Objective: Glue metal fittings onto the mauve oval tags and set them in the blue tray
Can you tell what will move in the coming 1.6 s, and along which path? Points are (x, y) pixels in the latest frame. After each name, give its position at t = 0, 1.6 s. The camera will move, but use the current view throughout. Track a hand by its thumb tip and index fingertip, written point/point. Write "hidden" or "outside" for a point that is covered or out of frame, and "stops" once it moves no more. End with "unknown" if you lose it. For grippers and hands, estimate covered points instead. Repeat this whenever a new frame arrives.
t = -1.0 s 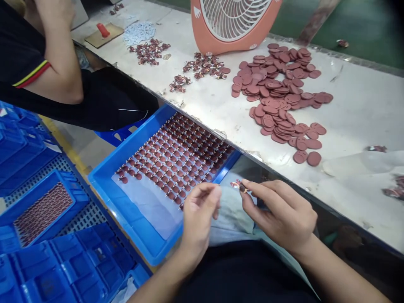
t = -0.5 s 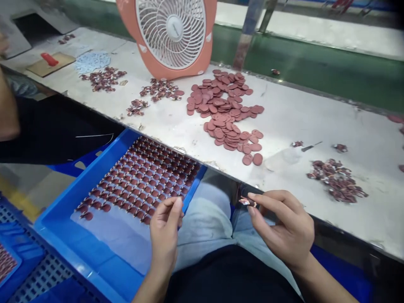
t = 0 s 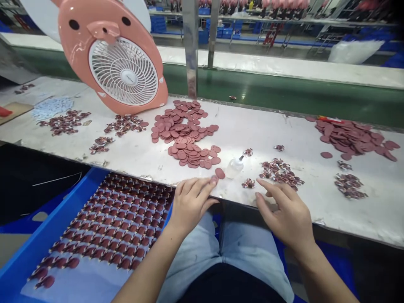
mauve oval tag: (213, 179) (181, 211)
left hand: (216, 196)/(218, 182) (176, 209)/(181, 200)
right hand: (259, 193)/(257, 180) (260, 122)/(260, 116)

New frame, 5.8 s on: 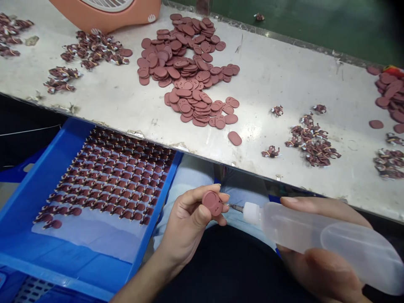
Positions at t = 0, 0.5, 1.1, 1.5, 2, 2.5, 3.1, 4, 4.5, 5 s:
small maroon and silver fitting: (271, 151) (271, 151) (271, 151) (271, 178) (256, 220) (240, 222) (238, 223) (231, 226) (247, 281) (238, 247)
mauve oval tag: (212, 203) (204, 198) (191, 191) (207, 196) (227, 221) (228, 225) (228, 225) (222, 222) (227, 248) (223, 226)
clear glue bottle with needle tip: hidden (332, 194) (231, 146) stops
left hand: (210, 207)/(217, 189) (198, 198)/(203, 184) (194, 183)/(189, 173) (204, 191)/(205, 181) (224, 214)/(235, 206) (225, 216)/(237, 219) (227, 215)/(235, 221) (223, 213)/(228, 215) (235, 267)/(239, 235) (227, 230)/(232, 218)

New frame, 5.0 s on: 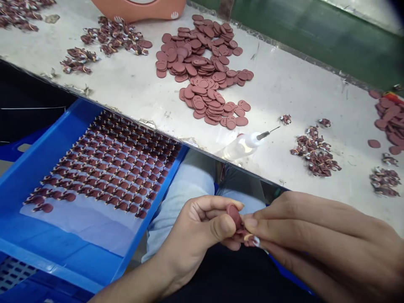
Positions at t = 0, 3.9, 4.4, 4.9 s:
small maroon and silver fitting: (249, 237) (244, 258) (223, 207) (225, 207)
mauve oval tag: (234, 217) (224, 228) (218, 209) (220, 210)
left hand: (240, 219)/(243, 211) (233, 252)/(234, 214) (212, 198)/(229, 198) (213, 198)/(225, 206)

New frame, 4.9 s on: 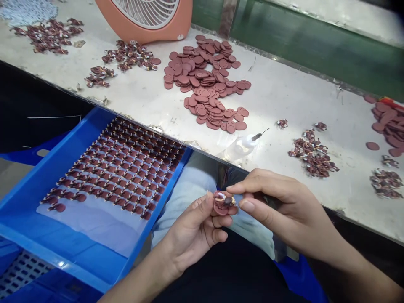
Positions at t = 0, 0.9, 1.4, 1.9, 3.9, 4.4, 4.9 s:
small maroon and silver fitting: (225, 200) (228, 200) (227, 200) (229, 201) (57, 214) (62, 216) (18, 210)
mauve oval tag: (221, 205) (224, 201) (223, 202) (224, 203) (64, 216) (69, 216) (37, 214)
left hand: (214, 194)/(226, 202) (223, 191)/(226, 199) (220, 191)/(225, 201) (219, 194)/(228, 197) (64, 213)/(56, 212) (70, 214)/(60, 213) (116, 154)/(111, 143)

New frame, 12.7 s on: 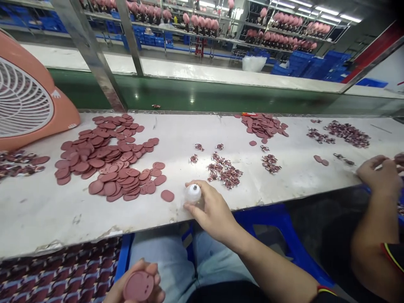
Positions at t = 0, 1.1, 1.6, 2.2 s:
small maroon and silver fitting: (156, 106) (186, 124) (198, 148) (198, 148)
right hand: (187, 207)/(187, 188) (189, 120)/(191, 116) (220, 144)/(221, 142) outside

